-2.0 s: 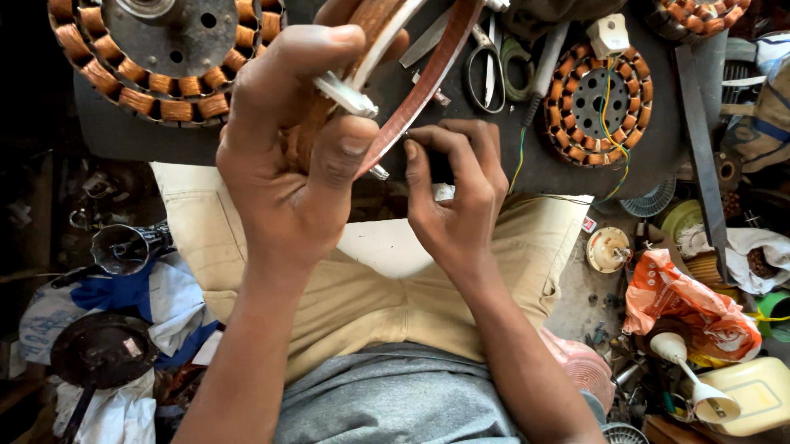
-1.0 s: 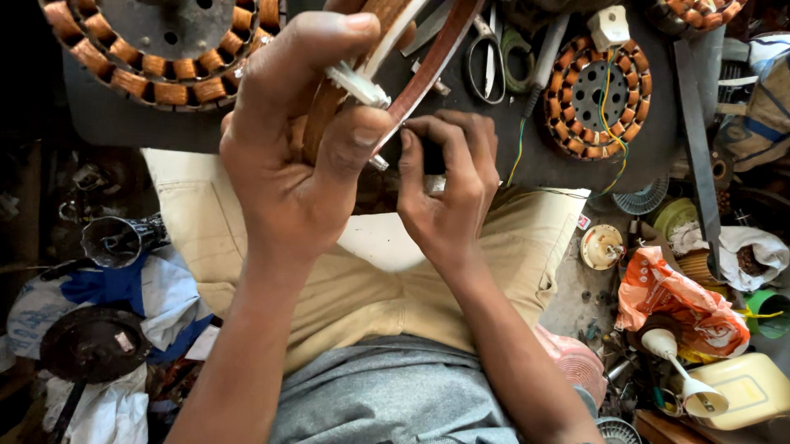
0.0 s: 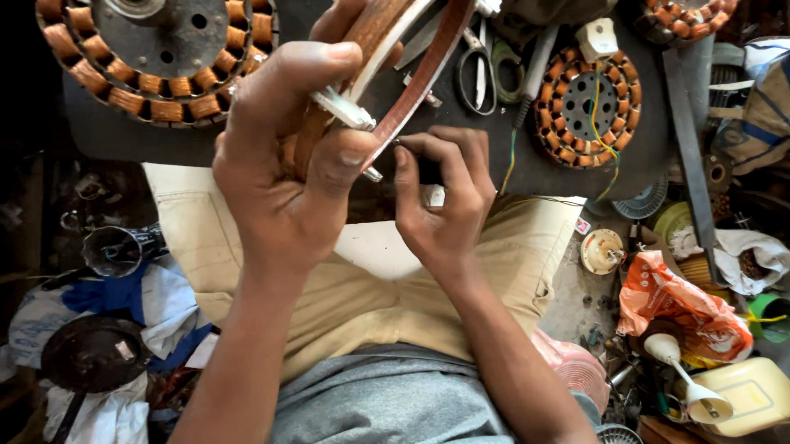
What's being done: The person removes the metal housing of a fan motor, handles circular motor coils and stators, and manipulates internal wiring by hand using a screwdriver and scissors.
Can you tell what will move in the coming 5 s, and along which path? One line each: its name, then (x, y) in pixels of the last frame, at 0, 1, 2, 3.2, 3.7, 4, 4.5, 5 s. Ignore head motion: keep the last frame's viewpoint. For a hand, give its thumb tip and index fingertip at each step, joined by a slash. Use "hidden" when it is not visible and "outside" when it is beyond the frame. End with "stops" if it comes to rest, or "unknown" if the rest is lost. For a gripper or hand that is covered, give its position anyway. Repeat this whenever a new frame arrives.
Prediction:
brown and white ring frame with clamps: (380, 69) (420, 7) (430, 7) (458, 29) (450, 34) (447, 36) (452, 34) (441, 30)
small metal nut: (396, 142) (418, 140) hidden hidden hidden hidden hidden hidden
left hand: (368, 148)/(329, 71) outside (397, 11)/outside (413, 51)/outside (414, 35)/outside (395, 49)/outside (398, 53)/outside (385, 39)/outside
right hand: (401, 149)/(409, 141) (425, 150)/(432, 138) (419, 128)/(427, 108) (399, 158)/(410, 128) (387, 156)/(398, 133) (388, 153)/(399, 129) (382, 159)/(392, 131) (386, 150)/(397, 126)

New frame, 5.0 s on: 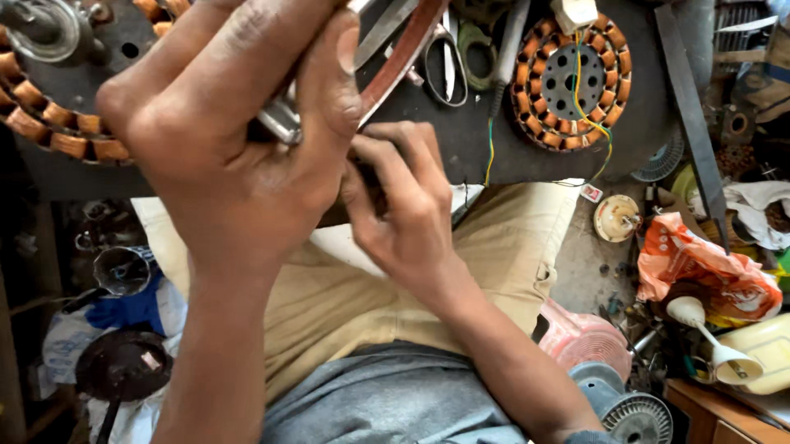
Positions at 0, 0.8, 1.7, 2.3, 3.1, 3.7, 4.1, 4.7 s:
brown and white ring frame with clamps: (360, 49) (337, 44) (341, 38) (343, 41) (349, 42) (358, 54) stops
left hand: (304, 67)/outside (291, 49)/outside (279, 39)/outside (286, 41)/outside (295, 53)/outside (309, 53)/outside (306, 48)/outside (319, 25)/outside
right hand: (350, 167)/(355, 142) (357, 149)/(360, 136) (356, 159)/(361, 146) (361, 160)/(364, 147) (348, 175)/(351, 160) (373, 160)/(369, 142) (390, 147)/(381, 125) (384, 156)/(360, 130)

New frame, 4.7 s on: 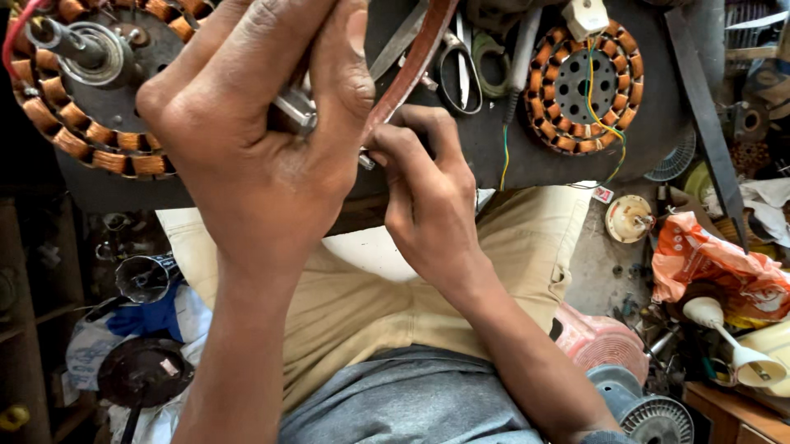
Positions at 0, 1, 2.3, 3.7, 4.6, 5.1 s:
brown and white ring frame with clamps: (373, 54) (364, 54) (357, 59) (359, 39) (345, 57) (301, 31)
left hand: (332, 31)/outside (312, 54)/outside (316, 45)/outside (302, 48)/outside (287, 55)/outside (238, 69)/outside
right hand: (393, 156)/(370, 131) (397, 162)/(372, 130) (376, 151)/(374, 135) (361, 166)/(361, 147) (404, 148)/(406, 142) (412, 155)/(416, 144)

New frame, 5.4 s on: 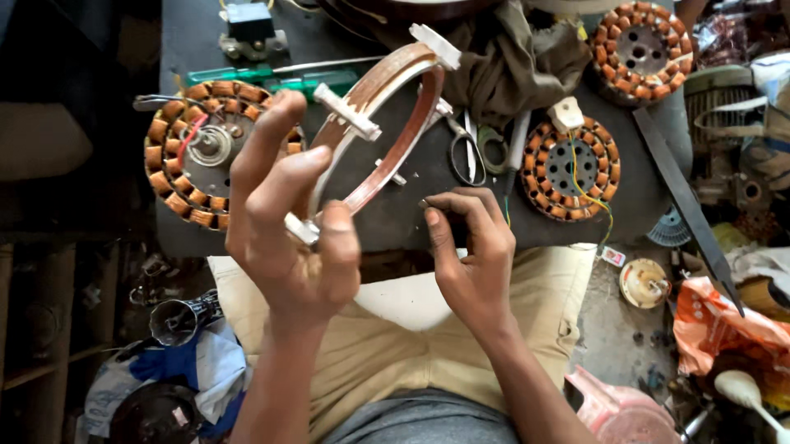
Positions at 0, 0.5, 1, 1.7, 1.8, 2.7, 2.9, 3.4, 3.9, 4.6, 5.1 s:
brown and white ring frame with clamps: (377, 136) (384, 145) (411, 139) (409, 133) (406, 135) (397, 140) (399, 140) (386, 137) (377, 138) (374, 132) (380, 135)
left hand: (330, 193)/(318, 156) (408, 166)/(380, 88) (445, 154)/(428, 115) (437, 144)/(420, 109) (435, 147)/(418, 110) (426, 156)/(413, 117) (425, 157)/(412, 121) (417, 145)/(397, 112) (410, 133)/(384, 102) (395, 143)/(381, 108) (409, 139)/(386, 108)
right hand: (434, 210)/(434, 200) (404, 201)/(408, 187) (408, 210)/(412, 197) (381, 232)/(381, 215) (383, 230)/(385, 211) (392, 221)/(396, 200) (390, 222)/(395, 203) (388, 214)/(392, 196) (385, 223)/(387, 208) (384, 215)/(390, 203) (392, 214)/(398, 200)

